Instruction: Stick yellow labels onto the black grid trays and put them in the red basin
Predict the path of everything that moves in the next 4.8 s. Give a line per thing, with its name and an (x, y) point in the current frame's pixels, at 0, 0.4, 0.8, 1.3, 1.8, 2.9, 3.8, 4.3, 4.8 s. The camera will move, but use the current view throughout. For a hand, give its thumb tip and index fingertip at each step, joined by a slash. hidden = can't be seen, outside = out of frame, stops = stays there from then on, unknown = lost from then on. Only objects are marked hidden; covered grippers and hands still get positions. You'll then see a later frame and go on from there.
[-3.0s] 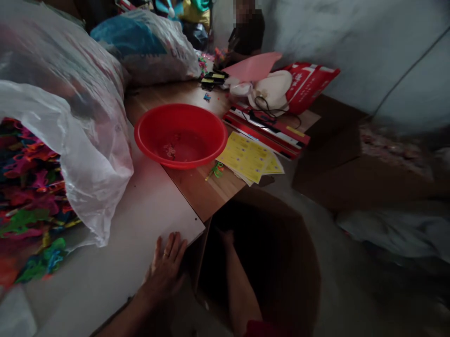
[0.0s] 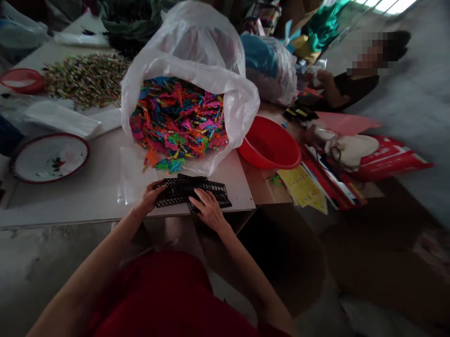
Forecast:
black grid tray: (176, 194) (181, 195) (181, 195) (184, 197) (166, 195) (139, 231) (152, 194) (157, 181) (152, 182)
black grid tray: hidden hidden (250, 192) (250, 194) (190, 190) hidden (191, 191) stops
left hand: (169, 185)/(167, 181) (169, 189)/(164, 181) (170, 189)/(165, 181) (169, 190)/(165, 182) (162, 184)/(157, 176) (120, 224)/(128, 213) unknown
right hand: (199, 207)/(190, 197) (220, 206)/(209, 201) (240, 203)/(229, 198) (246, 199)/(235, 190) (188, 198)/(184, 187) (158, 195)/(148, 184) (241, 214)/(240, 205) (299, 190)/(305, 187) (296, 189)/(295, 191)

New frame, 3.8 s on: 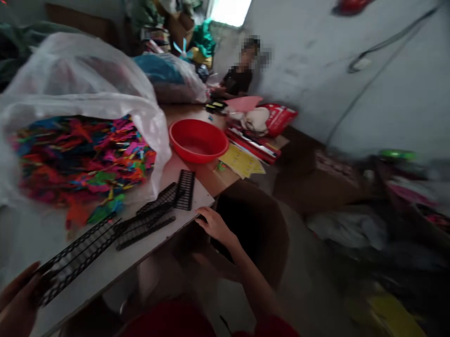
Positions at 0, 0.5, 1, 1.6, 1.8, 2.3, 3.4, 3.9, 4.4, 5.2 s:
black grid tray: (92, 260) (97, 238) (90, 245) (78, 258) stops
yellow label sheet: (240, 161) (244, 158) (244, 160) (206, 200) (186, 205) (133, 247) (134, 307) (127, 312) (147, 287) (133, 307)
right hand: (199, 220)/(195, 213) (238, 169)/(241, 165) (236, 169)/(237, 171) (217, 237)/(208, 232) (193, 251)/(190, 239) (173, 225)/(173, 210) (136, 255)/(126, 247) (117, 275)/(105, 272) (156, 242)/(156, 246) (126, 216)/(131, 210)

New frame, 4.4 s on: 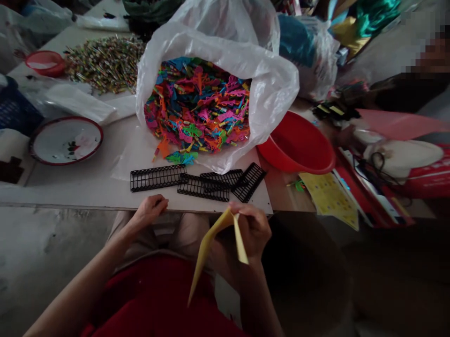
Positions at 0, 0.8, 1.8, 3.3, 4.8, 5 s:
yellow label sheet: (214, 242) (187, 238) (201, 233) stops
yellow label: hidden (217, 174) (148, 181) (150, 182) (145, 186) (146, 185)
left hand: (171, 200)/(165, 208) (159, 205)/(160, 206) (133, 201)/(132, 194) (143, 200)/(141, 185) (140, 196)/(139, 180) (136, 197)/(135, 181)
right hand: (233, 213)/(232, 215) (216, 172)/(221, 170) (139, 173)/(136, 174) (139, 174)/(136, 176) (150, 194)/(148, 176) (152, 194)/(149, 175)

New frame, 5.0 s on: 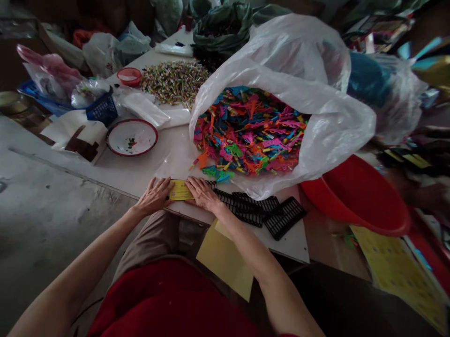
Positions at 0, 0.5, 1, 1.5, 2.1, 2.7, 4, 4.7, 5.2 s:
black grid tray: (191, 191) (181, 189) (400, 206) (332, 183) stops
black grid tray: (240, 210) (240, 210) (238, 207) (215, 208) (201, 202) stops
yellow label sheet: (225, 259) (225, 259) (225, 259) (215, 255) (214, 259) (213, 263) (206, 253) (204, 248) (204, 248)
yellow label: (181, 190) (183, 191) (444, 208) hidden hidden hidden hidden hidden hidden
yellow label: hidden hidden hidden hidden hidden (271, 269) (375, 312) (358, 257) (346, 240)
right hand: (184, 200)/(185, 182) (194, 197)/(194, 184) (317, 218)/(316, 207) (239, 246)/(236, 236) (240, 240)/(239, 236) (246, 248)/(242, 247) (280, 270)/(276, 267) (316, 243)/(313, 244) (311, 228)/(306, 230)

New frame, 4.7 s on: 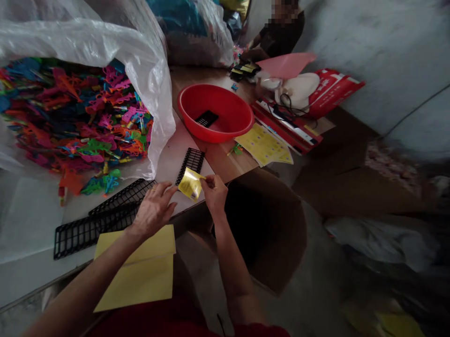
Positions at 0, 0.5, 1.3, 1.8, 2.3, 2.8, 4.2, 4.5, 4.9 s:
black grid tray: (191, 166) (191, 166) (189, 170) (189, 178) (181, 186) hidden (212, 120) stops
yellow label sheet: (137, 267) (137, 267) (137, 267) (137, 267) (137, 267) (137, 267) (141, 267) (119, 307) (143, 256)
yellow label: (191, 183) (189, 178) (187, 180) (185, 187) (182, 196) hidden (206, 114) stops
left hand: (174, 199)/(178, 187) (188, 200)/(190, 186) (186, 202)/(188, 189) (178, 220)/(182, 202) (174, 228)/(173, 204) (182, 226)/(182, 204) (122, 273)/(135, 278) (8, 300)/(60, 266) (112, 226)/(126, 221)
right hand: (202, 179)/(203, 181) (200, 168)/(201, 170) (196, 167)/(200, 165) (194, 186)/(198, 180) (187, 188)/(185, 191) unknown

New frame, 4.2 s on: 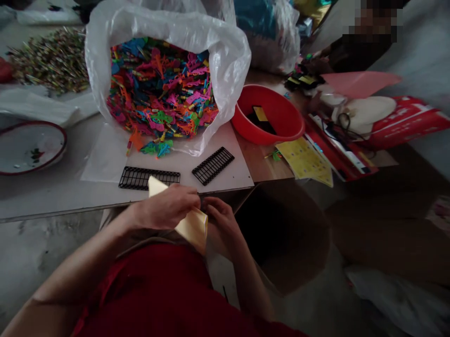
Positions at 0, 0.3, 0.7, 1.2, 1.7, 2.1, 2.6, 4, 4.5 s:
black grid tray: (212, 166) (212, 166) (212, 166) (212, 166) (212, 166) (212, 166) (212, 166) (215, 159) (211, 180)
yellow label sheet: (183, 217) (188, 224) (181, 212) (172, 216) (175, 217) (187, 227) stops
yellow label: hidden hidden hidden hidden (168, 190) (212, 173) (210, 167) (204, 173) (207, 197)
left hand: (185, 207)/(192, 214) (179, 170)/(170, 177) (172, 178)/(175, 180) (169, 176)/(170, 183) (168, 181)/(163, 189) (159, 178)/(158, 177) (197, 186)/(205, 174) (201, 206)/(208, 186) (209, 194)/(204, 174)
right hand: (207, 205)/(204, 199) (210, 182)/(209, 163) (203, 202)/(201, 205) (174, 182)/(167, 173) (172, 195)/(169, 197) (225, 170)/(226, 172) (222, 165)/(221, 168) (218, 165)/(230, 160) (221, 180)/(223, 175)

